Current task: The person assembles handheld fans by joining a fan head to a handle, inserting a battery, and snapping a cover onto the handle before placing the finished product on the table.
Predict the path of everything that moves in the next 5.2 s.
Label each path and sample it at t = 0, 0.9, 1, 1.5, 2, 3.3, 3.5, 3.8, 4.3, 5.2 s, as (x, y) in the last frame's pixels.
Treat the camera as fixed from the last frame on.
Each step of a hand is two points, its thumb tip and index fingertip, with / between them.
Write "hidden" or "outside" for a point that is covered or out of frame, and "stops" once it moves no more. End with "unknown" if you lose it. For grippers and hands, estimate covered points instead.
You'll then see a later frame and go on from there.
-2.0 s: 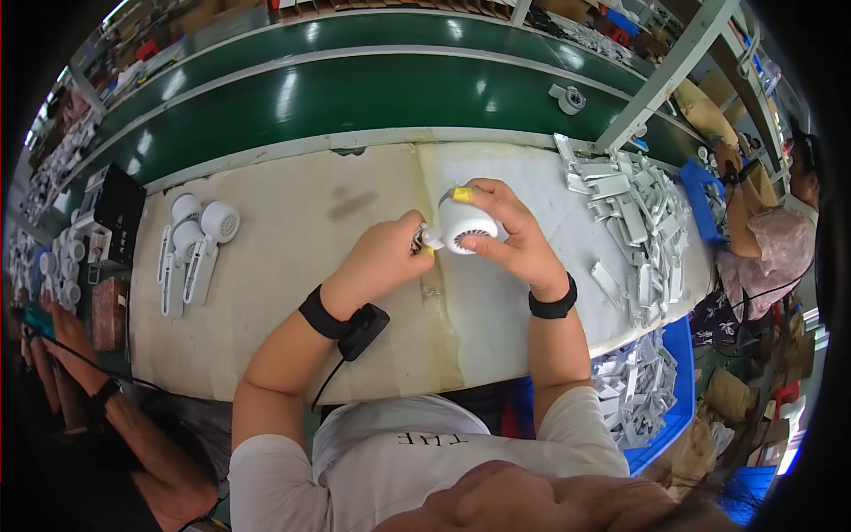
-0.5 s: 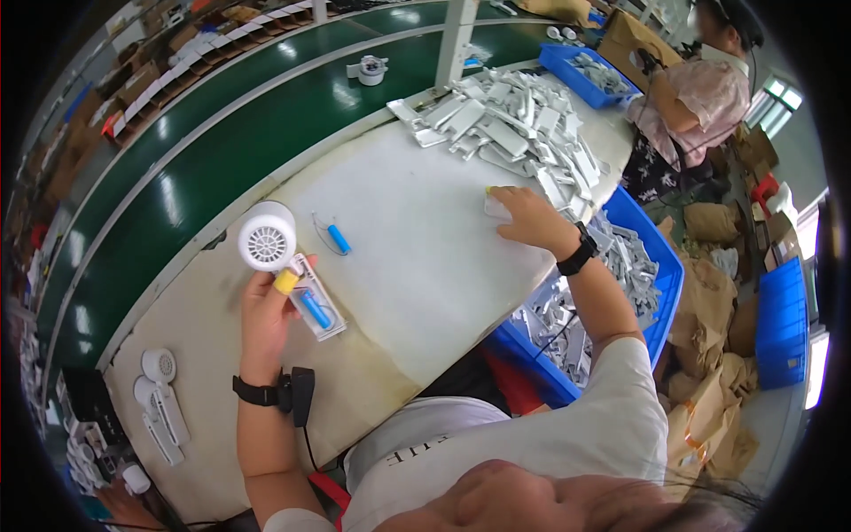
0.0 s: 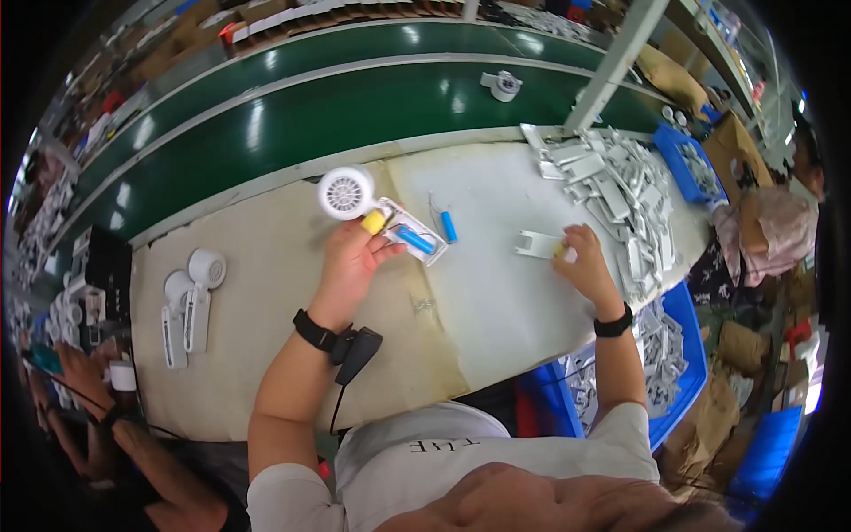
white handheld fan: (378, 215) (363, 211) (359, 209) (337, 203) (355, 204) (224, 290) stops
white handheld fan: (501, 85) (501, 85) (501, 85) (501, 85) (501, 85) (379, 151) (367, 269) (397, 249) (407, 221) (413, 236)
white plastic handle cover: (541, 246) (401, 222) (396, 218) (380, 217) (379, 254) (218, 316) stops
left hand: (372, 218)/(385, 204) (364, 212)/(375, 199) (359, 212)/(367, 196) (341, 206)/(335, 177) (358, 217)/(364, 186) (288, 261)/(334, 269) (305, 229)/(360, 243) (360, 237)/(378, 222) (385, 229)/(393, 222) (408, 271)/(398, 254)
right hand: (558, 261)/(559, 239) (416, 240)/(409, 196) (404, 235)/(397, 191) (405, 237)/(403, 219) (398, 285)/(418, 271) (410, 198)/(395, 132) (425, 279)/(375, 269) (456, 278)/(426, 214) (458, 172)/(428, 160) (420, 256)/(414, 186)

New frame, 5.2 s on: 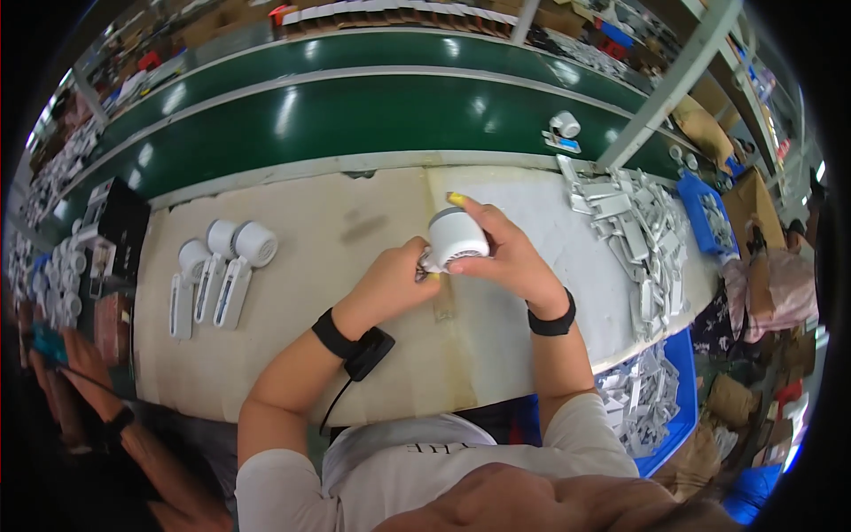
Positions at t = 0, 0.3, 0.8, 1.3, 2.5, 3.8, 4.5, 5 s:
white handheld fan: (447, 247) (444, 242) (413, 217) (386, 211) (391, 209) (399, 222) (382, 214) (379, 224)
white plastic handle cover: hidden hidden hidden (555, 152) (421, 281) (444, 242) (419, 238) (403, 261)
left hand: (435, 281)/(427, 263) (429, 277)/(424, 263) (398, 219)/(414, 214) (385, 213)/(397, 204) (398, 222)/(405, 203) (397, 227)/(406, 212) (382, 215)/(382, 189) (372, 221)/(381, 204)
right hand: (453, 268)/(456, 199) (447, 252)/(453, 193) (538, 164)/(545, 157) (573, 171)/(571, 147) (433, 289)/(429, 269) (435, 256)/(446, 208) (439, 255)/(431, 258) (410, 301)/(420, 297)

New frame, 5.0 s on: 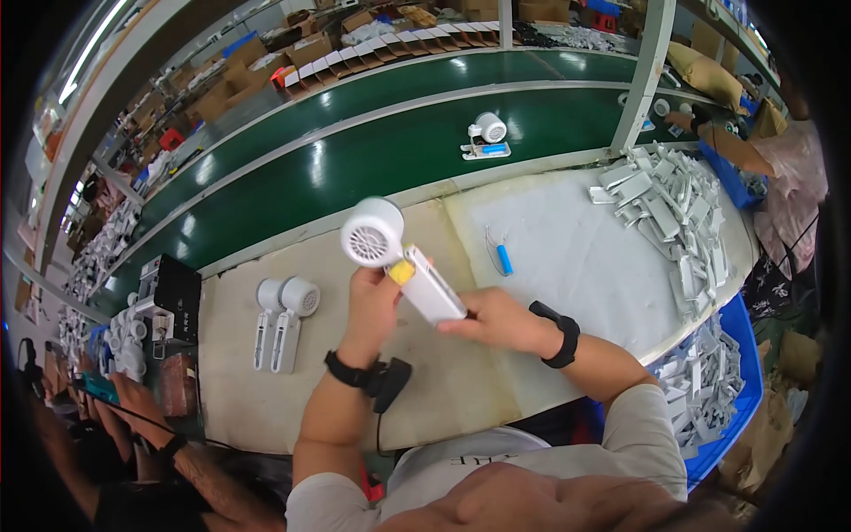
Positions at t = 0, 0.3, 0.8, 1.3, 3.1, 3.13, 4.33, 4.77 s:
white handheld fan: (402, 261) (319, 314) (305, 342) stops
white handheld fan: (487, 136) (487, 136) (477, 133) (371, 289) (340, 310) (342, 310) (340, 306) (411, 295)
white plastic handle cover: (432, 290) (377, 321) (295, 364) stops
left hand: (394, 260)/(402, 242) (323, 343)/(311, 326) (395, 338)/(397, 320) (418, 235)/(428, 219) (456, 277)/(458, 278) (457, 277)/(458, 278) (452, 290)/(441, 273) (467, 312)/(457, 295)
right hand: (444, 327)/(456, 321) (489, 187)/(490, 183) (486, 166)/(498, 154) (444, 288)/(450, 258) (502, 252)/(495, 234) (502, 252)/(495, 234) (496, 285)/(484, 227) (492, 296)/(476, 250)

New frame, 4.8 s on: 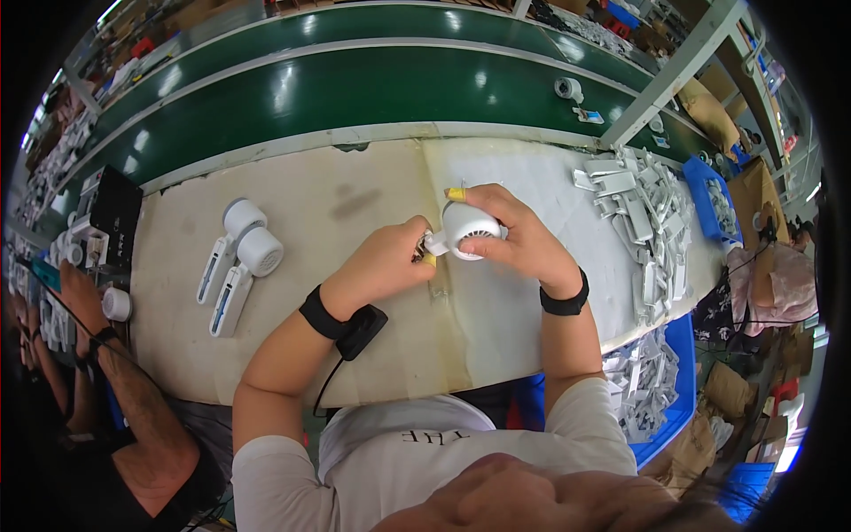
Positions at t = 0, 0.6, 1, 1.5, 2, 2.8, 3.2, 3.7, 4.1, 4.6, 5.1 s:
white handheld fan: (452, 237) (446, 240) (417, 209) (405, 193) (382, 187) (369, 183) (382, 175) (378, 217) (261, 290) (177, 260) (180, 271)
white handheld fan: (576, 98) (576, 98) (576, 98) (576, 98) (576, 98) (576, 98) (576, 98) (576, 98) (576, 98) (508, 87) (496, 95)
white plastic handle cover: hidden hidden hidden (542, 217) (426, 201) (412, 206) (420, 212) (367, 262) (302, 274) (234, 286) (182, 296)
left hand: (430, 265)/(422, 245) (436, 251)/(437, 251) (412, 202)/(429, 200) (400, 194)/(412, 180) (383, 190)/(396, 177) (373, 182)/(378, 160) (388, 185)/(401, 163) (377, 226)/(378, 213) (259, 313)/(248, 297) (178, 282)/(157, 257) (370, 216)/(381, 215)
right hand: (466, 254)/(456, 201) (475, 213)/(463, 182) (583, 188)/(570, 169) (553, 236)/(560, 210) (432, 222)/(431, 177) (422, 224)/(421, 213) (426, 246)/(448, 241) (421, 262)/(435, 246) (484, 197)/(487, 195) (523, 118)/(523, 97) (491, 103)/(492, 108)

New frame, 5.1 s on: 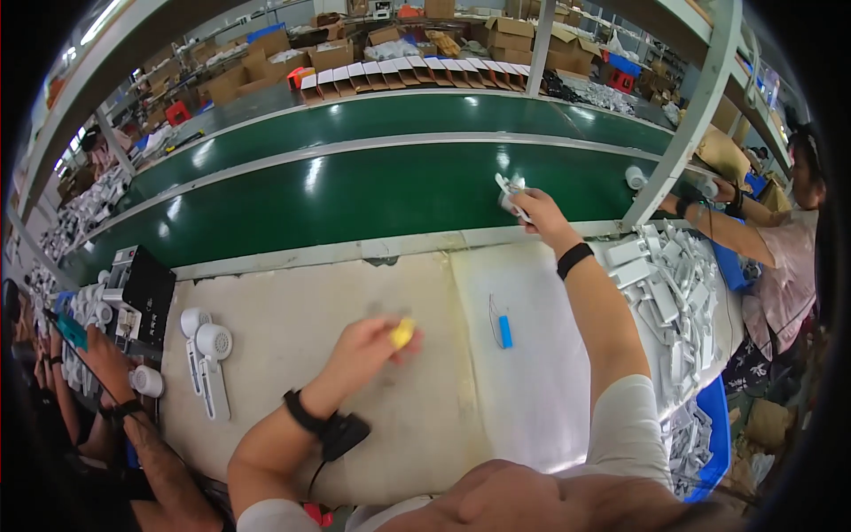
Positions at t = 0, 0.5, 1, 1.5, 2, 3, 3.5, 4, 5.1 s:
white handheld fan: (513, 198) (430, 365) (445, 397) (434, 383) (460, 397) (453, 351) (421, 335) (423, 337) (388, 338)
white plastic handle cover: hidden hidden hidden hidden hidden (626, 253) (461, 333) (454, 334) (436, 335)
left hand: (396, 332)/(407, 329) (406, 292)/(418, 279) (424, 321)/(440, 316) (444, 337)/(448, 327) (454, 363)/(452, 344) (440, 313)/(458, 308) (416, 299)/(427, 280) (419, 309)/(416, 282) (402, 302)/(411, 275)
right hand: (509, 201)/(511, 204) (451, 344)/(463, 283) (484, 332)/(492, 288) (491, 318)/(502, 295) (498, 357)/(487, 314) (622, 271)/(612, 257) (459, 337)/(464, 292) (438, 337)/(450, 291) (466, 321)/(456, 324)

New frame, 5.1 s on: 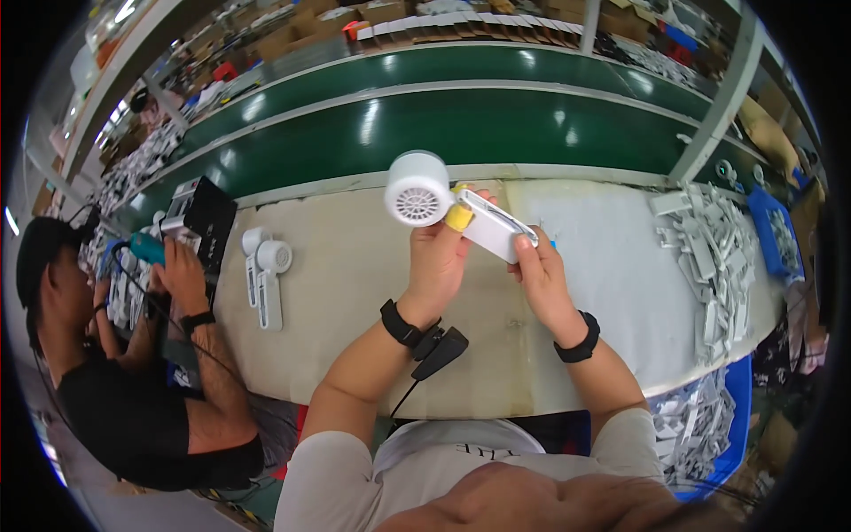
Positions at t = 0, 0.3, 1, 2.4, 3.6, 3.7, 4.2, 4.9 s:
white handheld fan: (456, 209) (462, 214) (455, 221) (306, 274) stops
white plastic handle cover: (495, 229) (504, 240) (469, 251) (295, 300) (295, 300) (295, 300) (295, 300) hidden
left hand: (465, 209)/(474, 189) (465, 211)/(472, 188) (456, 211)/(463, 205) (605, 371)/(641, 354) (570, 397)/(609, 383) (586, 378)/(620, 359) (592, 391)/(622, 385) (518, 385)/(565, 365)
right hand: (521, 237)/(511, 243) (518, 252)/(527, 264) (483, 279)/(489, 277) (480, 309)/(483, 296) (467, 314)/(475, 305) (477, 315)/(482, 305) (533, 493)/(531, 485) (502, 514)/(498, 509)

